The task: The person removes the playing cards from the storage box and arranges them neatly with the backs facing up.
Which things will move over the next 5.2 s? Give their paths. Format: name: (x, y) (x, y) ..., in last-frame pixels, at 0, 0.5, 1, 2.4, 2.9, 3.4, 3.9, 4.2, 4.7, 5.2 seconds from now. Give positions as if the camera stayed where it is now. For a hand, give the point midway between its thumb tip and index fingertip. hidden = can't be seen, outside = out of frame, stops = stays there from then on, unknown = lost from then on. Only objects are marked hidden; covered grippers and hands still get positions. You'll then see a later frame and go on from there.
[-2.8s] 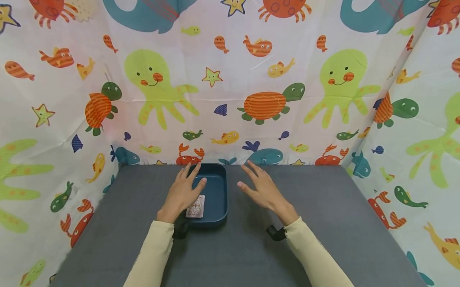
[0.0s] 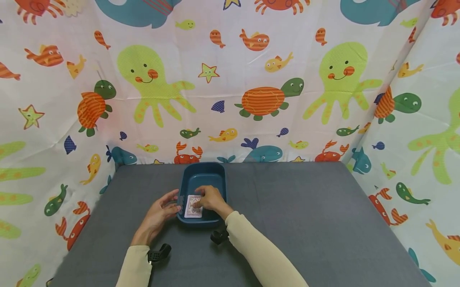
pink patterned playing card: (194, 206) (194, 206) (195, 202) (212, 193) (227, 190) (243, 186) (244, 181) (242, 181) stops
right hand: (197, 198) (200, 200) (200, 196) (217, 179) (232, 176) (248, 173) (249, 170) (247, 170) stops

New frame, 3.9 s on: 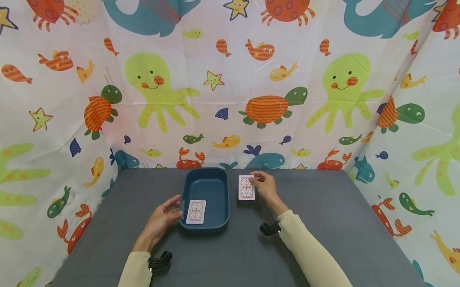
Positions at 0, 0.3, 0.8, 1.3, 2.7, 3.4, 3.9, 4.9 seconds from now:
right hand: (251, 176) (249, 176) (248, 178) (247, 178) (247, 173) (241, 179) (230, 186) (201, 194)

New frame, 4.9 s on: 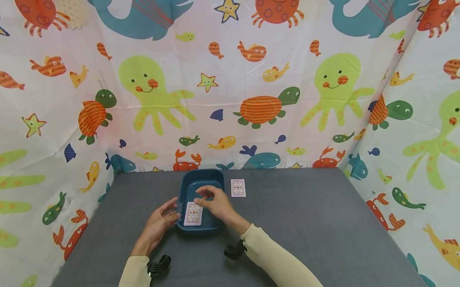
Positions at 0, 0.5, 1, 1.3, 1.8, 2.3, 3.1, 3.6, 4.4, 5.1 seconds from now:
pink patterned playing card: (193, 214) (193, 214) (193, 214) (193, 214) (194, 213) (194, 213) (194, 208) (193, 200) (201, 198) (227, 194)
right hand: (198, 196) (194, 196) (193, 198) (195, 200) (200, 206) (201, 206) (200, 195) (200, 189) (210, 184) (234, 180)

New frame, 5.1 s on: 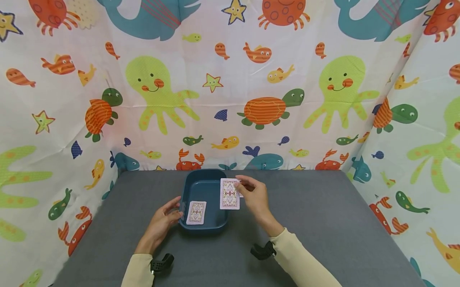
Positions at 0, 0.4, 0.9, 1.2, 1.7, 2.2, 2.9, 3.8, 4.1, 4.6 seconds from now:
pink patterned playing card: (230, 194) (243, 194) (256, 190) (259, 188) stops
right hand: (237, 180) (250, 180) (262, 178) (266, 176) (269, 176) (267, 176) (267, 179) (268, 178) (268, 176) (267, 174)

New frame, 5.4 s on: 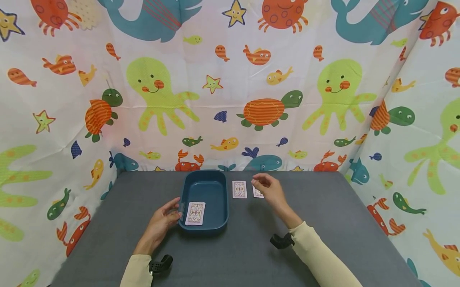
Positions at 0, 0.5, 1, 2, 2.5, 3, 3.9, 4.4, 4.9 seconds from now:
right hand: (254, 179) (242, 183) (228, 189) (202, 194) (198, 197) (199, 202) (202, 208) (202, 200) (202, 197)

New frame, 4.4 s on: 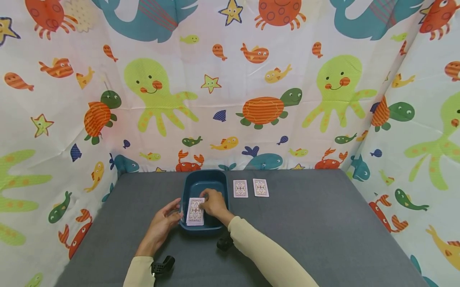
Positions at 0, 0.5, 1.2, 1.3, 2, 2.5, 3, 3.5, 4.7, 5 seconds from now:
pink patterned playing card: (196, 210) (195, 208) (196, 199) (197, 198) (209, 198) (222, 198) (236, 198) (252, 199) (274, 194) (277, 191)
right hand: (203, 201) (203, 197) (205, 187) (205, 186) (217, 185) (229, 186) (243, 186) (257, 186) (278, 183) (280, 180)

